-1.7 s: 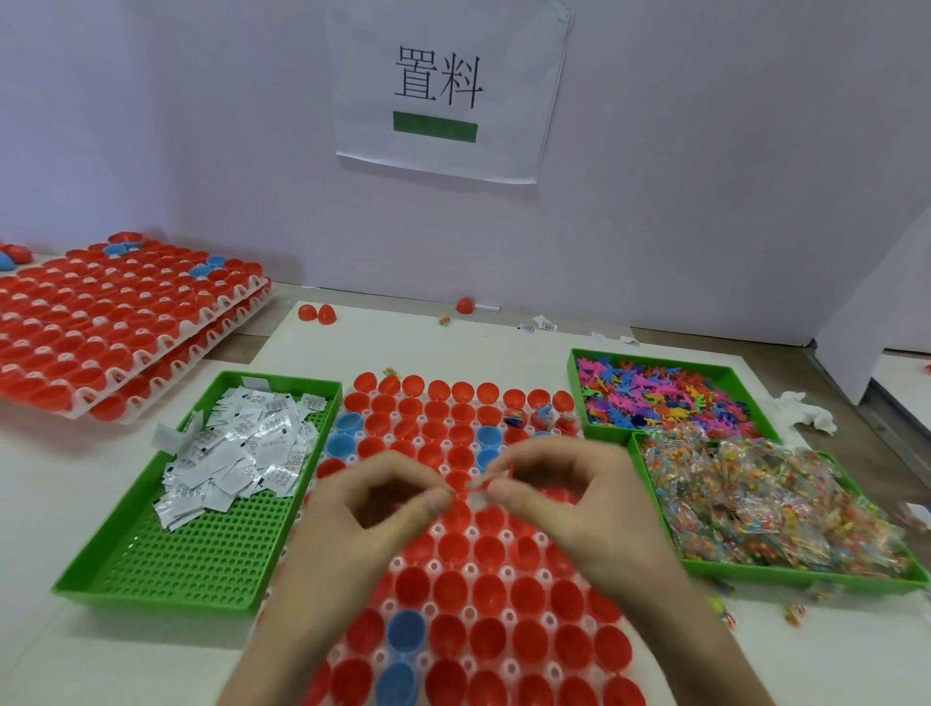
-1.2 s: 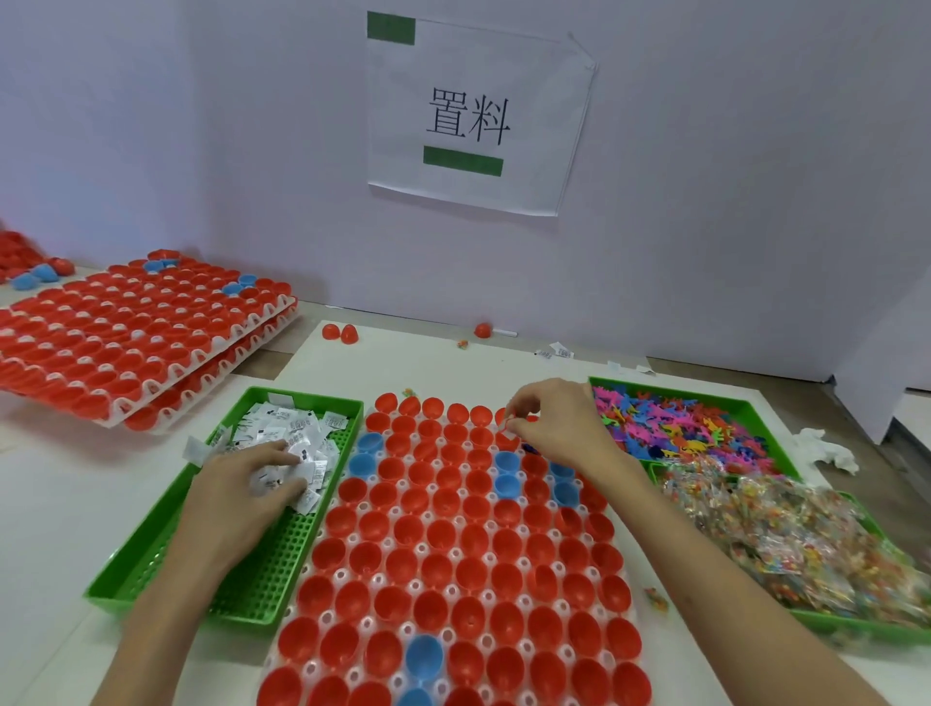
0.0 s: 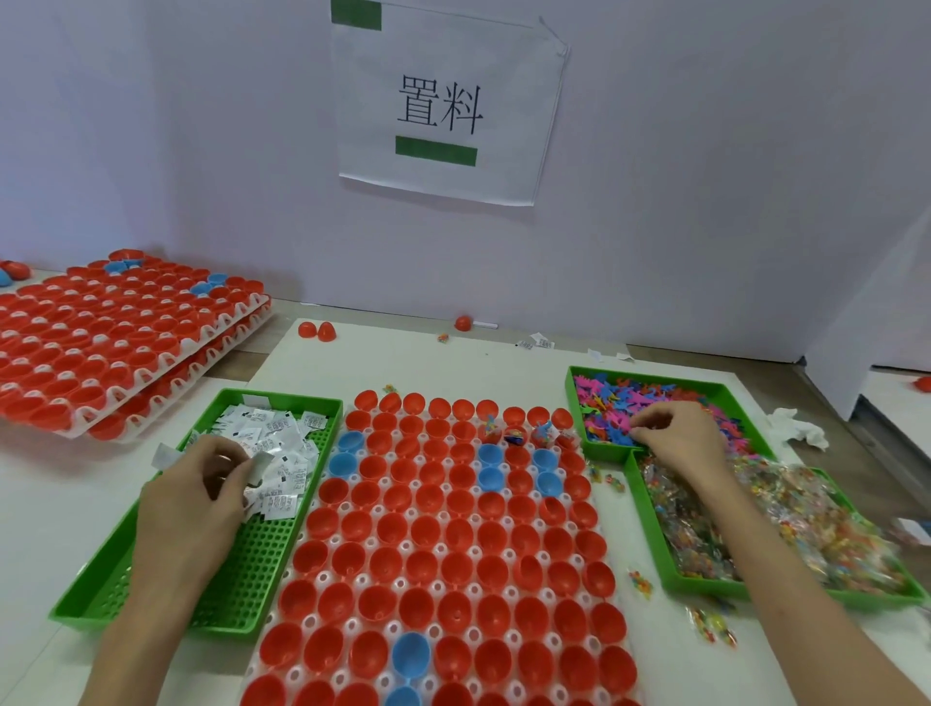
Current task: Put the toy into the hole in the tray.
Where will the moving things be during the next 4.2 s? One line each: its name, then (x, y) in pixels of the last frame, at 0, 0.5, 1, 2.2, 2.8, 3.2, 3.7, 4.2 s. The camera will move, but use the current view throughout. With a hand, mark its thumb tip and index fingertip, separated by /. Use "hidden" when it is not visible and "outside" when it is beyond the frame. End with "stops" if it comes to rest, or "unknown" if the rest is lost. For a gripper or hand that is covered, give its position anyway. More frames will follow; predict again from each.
white paper strip: (259, 467) (285, 441) (518, 461) (533, 503) (527, 500) (542, 508) (571, 523) (557, 545)
purple plastic toy: hidden (649, 405) (631, 437) (535, 499) (527, 498) (543, 503) (569, 516) (552, 544)
clear candy packet: hidden hidden hidden hidden hidden (735, 496) (586, 488) (562, 530)
left hand: (262, 457)/(254, 465) (288, 448)/(284, 432) (520, 465)/(521, 461) (552, 507)/(551, 489) (544, 510)/(553, 489) (551, 515)/(561, 494) (581, 529)/(566, 513) (559, 549)/(550, 499)
right hand: (623, 428)/(623, 427) (648, 404)/(649, 394) (652, 452)/(649, 417) (582, 528)/(587, 488) (700, 512)/(698, 497) (741, 501)/(743, 483) (601, 490)/(597, 469) (575, 529)/(559, 515)

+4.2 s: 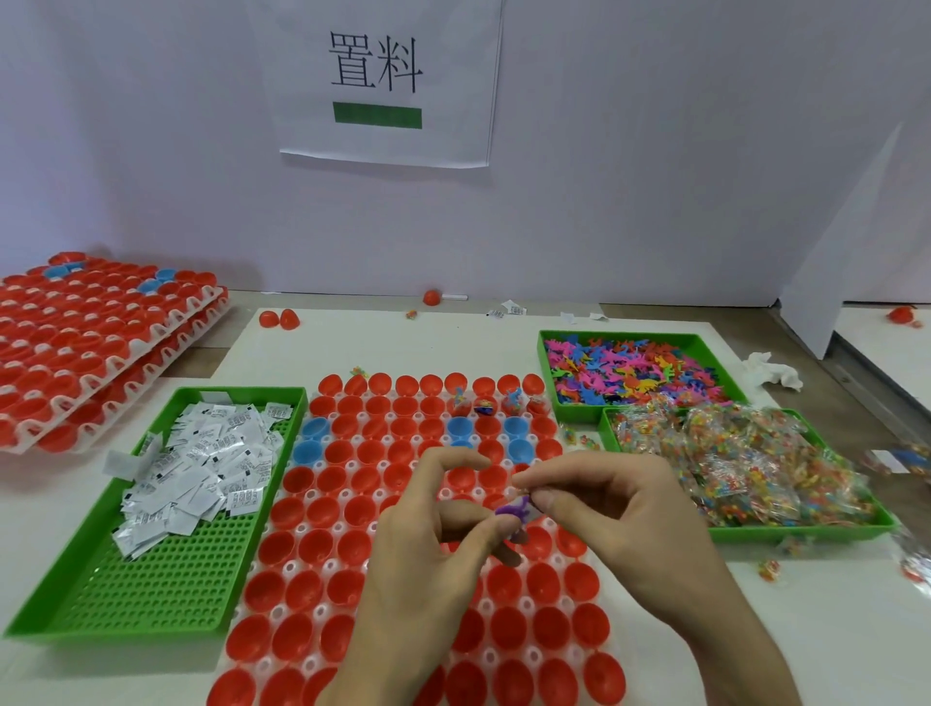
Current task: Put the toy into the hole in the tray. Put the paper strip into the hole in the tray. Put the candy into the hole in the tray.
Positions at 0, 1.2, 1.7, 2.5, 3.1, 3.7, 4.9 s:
white paper strip: (521, 511) (443, 382) (438, 391) (430, 403) stops
purple plastic toy: (514, 511) (429, 377) (420, 398) (429, 405) stops
clear candy packet: (516, 496) (445, 392) hidden hidden hidden hidden hidden
white paper strip: hidden hidden hidden (220, 449) (182, 437) (448, 422) (524, 487)
pink plastic toy: hidden hidden hidden hidden hidden (507, 397) (518, 481)
left hand: (517, 515)/(499, 467) (246, 464)/(251, 433) (243, 469)/(239, 439) (212, 449)/(214, 443) (196, 439)/(186, 437) (450, 435)/(460, 419) (524, 486)/(537, 479)
right hand: (533, 494)/(512, 481) (443, 378)/(436, 347) (429, 396)/(415, 380) (551, 368)/(544, 363) (561, 385)/(557, 389) (524, 420)/(511, 388) (672, 446)/(686, 444)

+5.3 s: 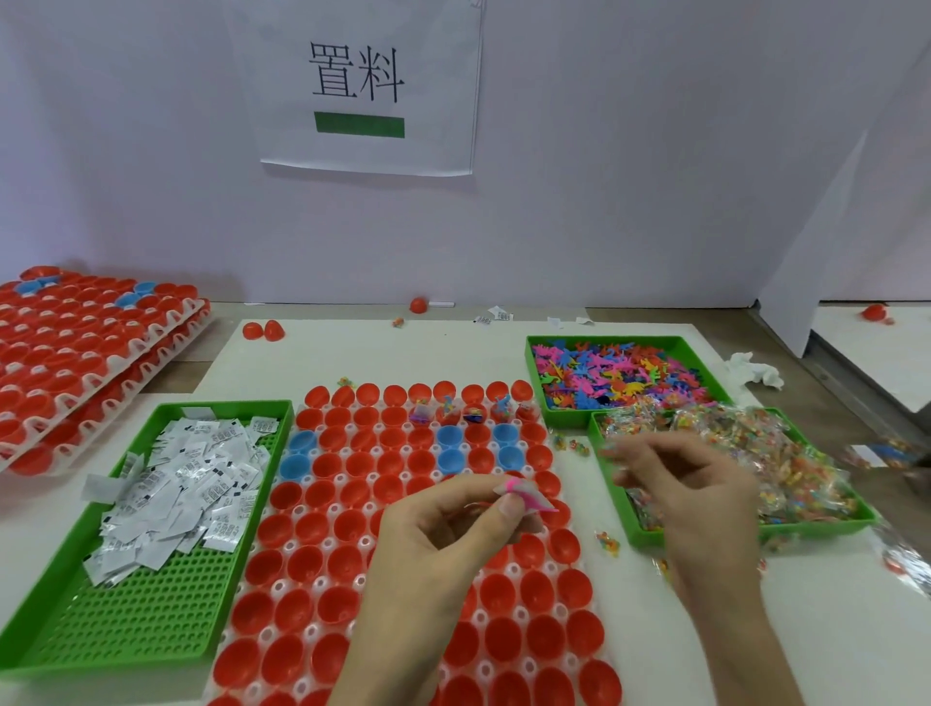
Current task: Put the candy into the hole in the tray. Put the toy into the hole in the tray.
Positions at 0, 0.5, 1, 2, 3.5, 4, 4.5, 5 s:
white paper strip: (528, 498) (510, 496) (465, 499) hidden hidden hidden hidden hidden
pink plastic toy: (522, 493) (505, 492) (455, 500) hidden (393, 416) stops
clear candy packet: (615, 456) (521, 503) (477, 494) hidden hidden hidden hidden hidden
white paper strip: hidden hidden hidden hidden (358, 449) (518, 491) (525, 523) (499, 489)
pink plastic toy: hidden hidden hidden hidden (564, 340) (503, 466) (501, 495) (492, 474)
left hand: (539, 497)/(540, 492) (515, 505)/(504, 452) (502, 513)/(495, 489) (268, 500)/(259, 482) (340, 453)/(348, 431) (515, 490)/(485, 453) (514, 514)/(516, 472) (482, 499)/(486, 479)
right hand: (624, 446)/(620, 439) (530, 492)/(512, 470) (484, 510)/(482, 490) (383, 401)/(379, 408) (578, 336)/(571, 332) (534, 466)/(520, 455) (532, 495)/(516, 496) (667, 487)/(672, 470)

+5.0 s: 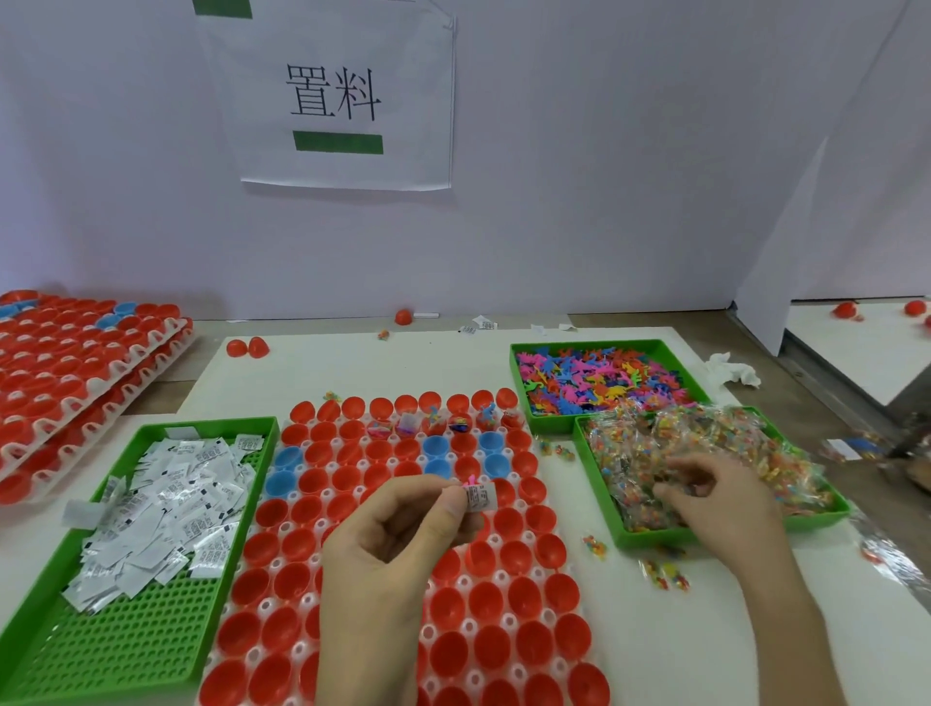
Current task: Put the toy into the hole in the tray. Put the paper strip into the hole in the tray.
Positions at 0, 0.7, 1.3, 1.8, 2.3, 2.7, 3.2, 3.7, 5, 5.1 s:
white paper strip: (479, 496) (476, 508) (466, 504) (462, 518) (450, 503) (387, 516) (336, 410) hidden (351, 428) (351, 428)
pink plastic toy: (471, 482) (470, 489) (453, 489) (453, 492) (452, 492) (386, 511) (333, 407) hidden (352, 430) (352, 430)
clear candy packet: hidden (641, 485) (596, 473) (470, 512) (459, 504) (393, 519) (339, 414) hidden hidden hidden
left hand: (461, 507)/(466, 487) (457, 509)/(463, 491) (450, 506)/(456, 490) (456, 513)/(468, 497) (456, 526)/(452, 495) (386, 544)/(385, 502) (213, 524)/(207, 494) (225, 532)/(218, 501) (191, 511)/(192, 508) (186, 503)/(182, 505)
right hand: (650, 487)/(654, 471) (637, 479)/(647, 483) (601, 471)/(602, 452) (475, 491)/(475, 476) (461, 494)/(453, 457) (389, 520)/(388, 493) (328, 404)/(330, 394) (351, 420)/(338, 422) (586, 389)/(581, 384) (591, 382)/(583, 377)

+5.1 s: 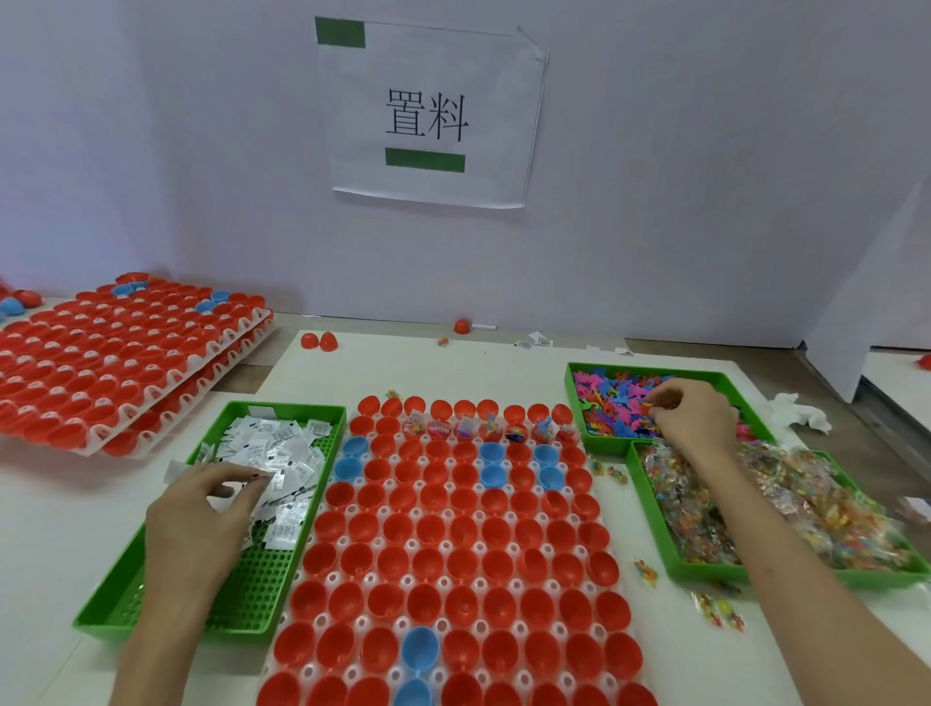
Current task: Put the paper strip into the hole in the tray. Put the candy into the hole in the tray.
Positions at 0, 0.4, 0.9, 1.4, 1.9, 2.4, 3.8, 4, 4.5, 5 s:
white paper strip: (266, 477) (236, 460) (508, 467) (586, 540) (606, 581) (602, 588) (613, 585) (593, 570) (426, 407) (383, 408)
yellow plastic toy: hidden (668, 390) (642, 426) (584, 516) (606, 577) (600, 585) (617, 586) (589, 576) (422, 408) (380, 408)
clear candy packet: hidden hidden hidden hidden hidden (714, 490) (603, 601) (578, 606) (414, 424) (382, 416)
left hand: (268, 475)/(265, 476) (240, 463)/(239, 451) (497, 479)/(497, 437) (574, 520)/(614, 497) (598, 588)/(619, 565) (599, 610)/(586, 542) (595, 596)/(602, 565) (597, 589)/(565, 558) (318, 466)/(325, 451) (303, 500)/(295, 464)
right hand: (649, 408)/(642, 401) (667, 391)/(668, 383) (659, 444)/(645, 400) (573, 517)/(594, 506) (719, 513)/(717, 494) (717, 489)/(718, 477) (593, 606)/(598, 554) (567, 595)/(581, 544) (418, 415)/(417, 385) (380, 411)/(372, 396)

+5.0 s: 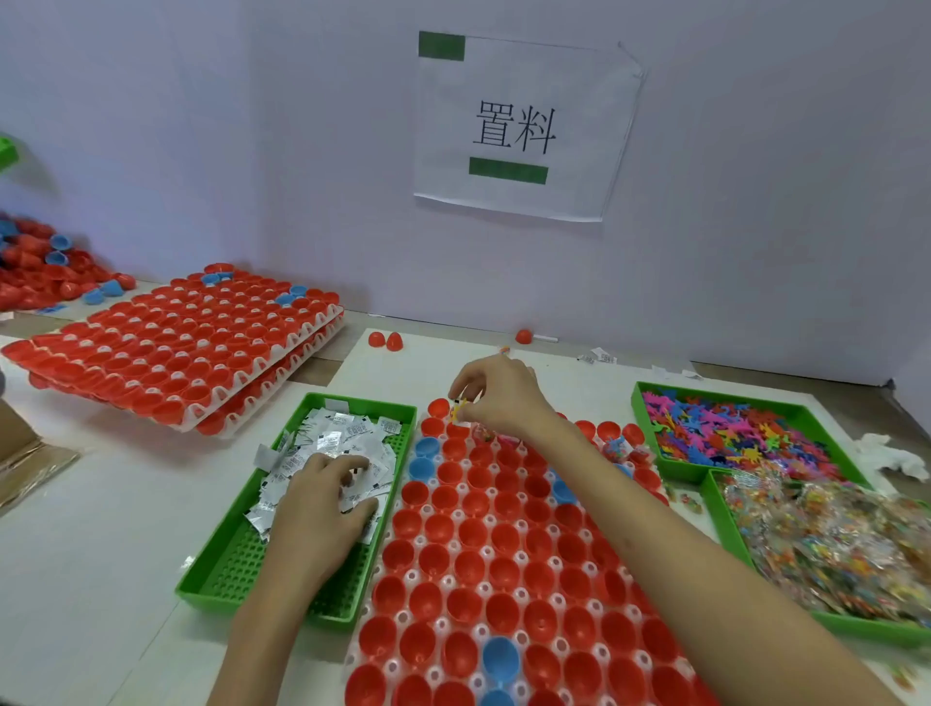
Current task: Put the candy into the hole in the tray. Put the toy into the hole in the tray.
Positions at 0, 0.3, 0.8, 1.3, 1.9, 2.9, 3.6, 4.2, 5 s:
white paper strip: hidden hidden hidden hidden (330, 468) (619, 546) (629, 519) (643, 528) (647, 513)
blue plastic toy: hidden hidden hidden hidden (706, 413) (644, 519) (632, 519) (634, 521) (647, 507)
clear candy packet: hidden hidden hidden hidden hidden hidden hidden (767, 547) (786, 498)
left hand: (378, 495)/(371, 458) (379, 492)/(372, 460) (373, 488)/(370, 457) (365, 487)/(365, 464) (347, 462)/(340, 464) (633, 504)/(630, 503) (618, 535)/(615, 501) (637, 531)/(628, 498) (643, 521)/(639, 489)
right hand: (456, 414)/(449, 399) (454, 424)/(447, 415) (456, 424)/(444, 419) (580, 369)/(571, 363) (703, 406)/(707, 411) (635, 493)/(639, 486) (628, 496)/(633, 484) (758, 538)/(768, 530) (786, 506)/(814, 493)

